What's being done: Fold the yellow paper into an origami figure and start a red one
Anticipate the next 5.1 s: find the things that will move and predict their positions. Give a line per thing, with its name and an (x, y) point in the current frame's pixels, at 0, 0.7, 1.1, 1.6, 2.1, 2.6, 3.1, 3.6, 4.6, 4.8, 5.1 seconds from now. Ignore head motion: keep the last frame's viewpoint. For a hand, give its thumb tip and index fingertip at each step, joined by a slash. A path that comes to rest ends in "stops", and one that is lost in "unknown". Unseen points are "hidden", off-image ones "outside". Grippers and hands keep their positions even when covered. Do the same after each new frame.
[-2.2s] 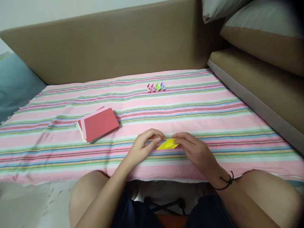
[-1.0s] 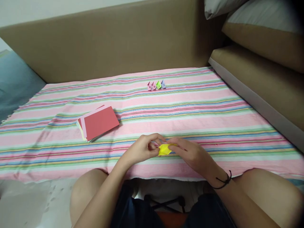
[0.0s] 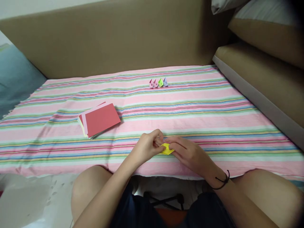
yellow origami figure: (167, 149) (170, 145) (171, 146) (171, 146) (169, 143) (171, 142) (173, 144) (170, 141) stops
left hand: (165, 148)/(164, 144) (166, 143)/(168, 145) (166, 144)/(166, 143) (167, 147)/(168, 142) (167, 143)/(168, 137) (168, 143)/(171, 142) (169, 145)/(175, 145) (167, 144)/(166, 136) (172, 149)/(169, 139) (169, 147)/(168, 137) (167, 147)/(169, 138)
right hand: (173, 148)/(165, 148) (177, 146)/(170, 147) (178, 145)/(172, 148) (174, 146)/(171, 143) (176, 144)/(174, 148) (177, 146)/(173, 145) (178, 148)/(173, 146) (171, 145)/(172, 130) (170, 145)/(169, 144) (169, 144)/(174, 146) (166, 145)/(170, 147)

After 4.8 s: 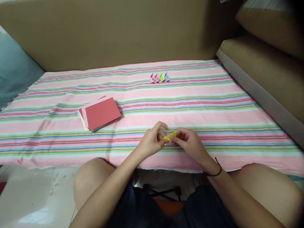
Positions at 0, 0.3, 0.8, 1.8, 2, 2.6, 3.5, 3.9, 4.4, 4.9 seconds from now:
yellow origami figure: (170, 136) (168, 136) (164, 133) (161, 122) (159, 123) (172, 76) (168, 78) stops
green origami figure: (162, 77) (162, 77) (162, 77) (162, 77) (162, 77) (162, 77) (162, 77) (162, 77) (156, 77) (133, 75)
left hand: (169, 141)/(168, 131) (167, 141)/(169, 133) (167, 136)/(165, 135) (147, 118)/(153, 120) (147, 119)/(152, 122) (141, 119)/(147, 118) (141, 122)/(149, 123) (142, 124)/(150, 125) (139, 130)/(149, 127) (145, 130)/(152, 128)
right hand: (169, 138)/(174, 140) (166, 139)/(170, 141) (170, 132)/(171, 136) (177, 129)/(170, 130) (170, 125)/(167, 128) (173, 77)/(174, 76) (171, 81)/(173, 79) (170, 82)/(172, 79) (159, 79)/(161, 75) (139, 79)/(141, 76)

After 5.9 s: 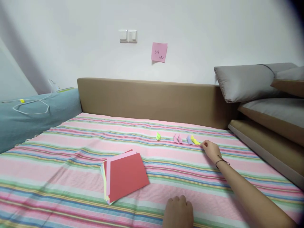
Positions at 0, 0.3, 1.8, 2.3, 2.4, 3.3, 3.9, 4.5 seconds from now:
yellow origami figure: (195, 141) (196, 141) hidden (164, 138) stops
left hand: (188, 210)/(188, 209) (189, 211)/(190, 211) (190, 214)/(192, 214) (192, 215)/(193, 215) (192, 214)/(192, 214) (191, 214)/(191, 214) (188, 214)/(189, 212) (183, 221)/(187, 211)
right hand: (200, 144)/(201, 141) (198, 144)/(199, 141) (156, 138)/(156, 134) (161, 139)/(163, 135) (161, 138)/(163, 135) (168, 138)/(170, 134) (192, 140)/(193, 138) (189, 138)/(190, 136)

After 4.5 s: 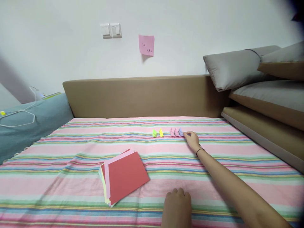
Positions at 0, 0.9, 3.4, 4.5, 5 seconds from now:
red paper sheet: (127, 176) (127, 176) (127, 176) (126, 186) (130, 182)
left hand: (184, 212)/(188, 201) (156, 135)/(152, 133) unknown
right hand: (184, 131)/(186, 129) (189, 137)/(189, 135) (188, 138)/(188, 137) (151, 173)/(151, 168) (150, 176)/(149, 170)

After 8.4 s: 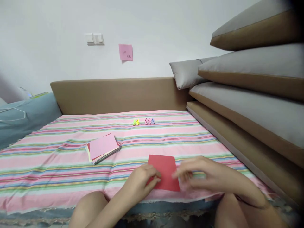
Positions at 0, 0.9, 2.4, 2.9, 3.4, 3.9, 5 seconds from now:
red paper sheet: (163, 172) (162, 161) (167, 173) (167, 174) (167, 173) (168, 163) (167, 162)
left hand: (158, 179)/(161, 181) (164, 172)/(165, 174) (176, 195)/(175, 175) (176, 196)/(175, 174) (176, 193)/(174, 173) (159, 162)/(154, 148) (156, 155)/(157, 157)
right hand: (180, 180)/(174, 175) (176, 181)/(169, 167) (175, 163)/(176, 162) (174, 162)/(175, 163) (174, 161)/(174, 162) (177, 154)/(178, 156) (172, 160)/(179, 160)

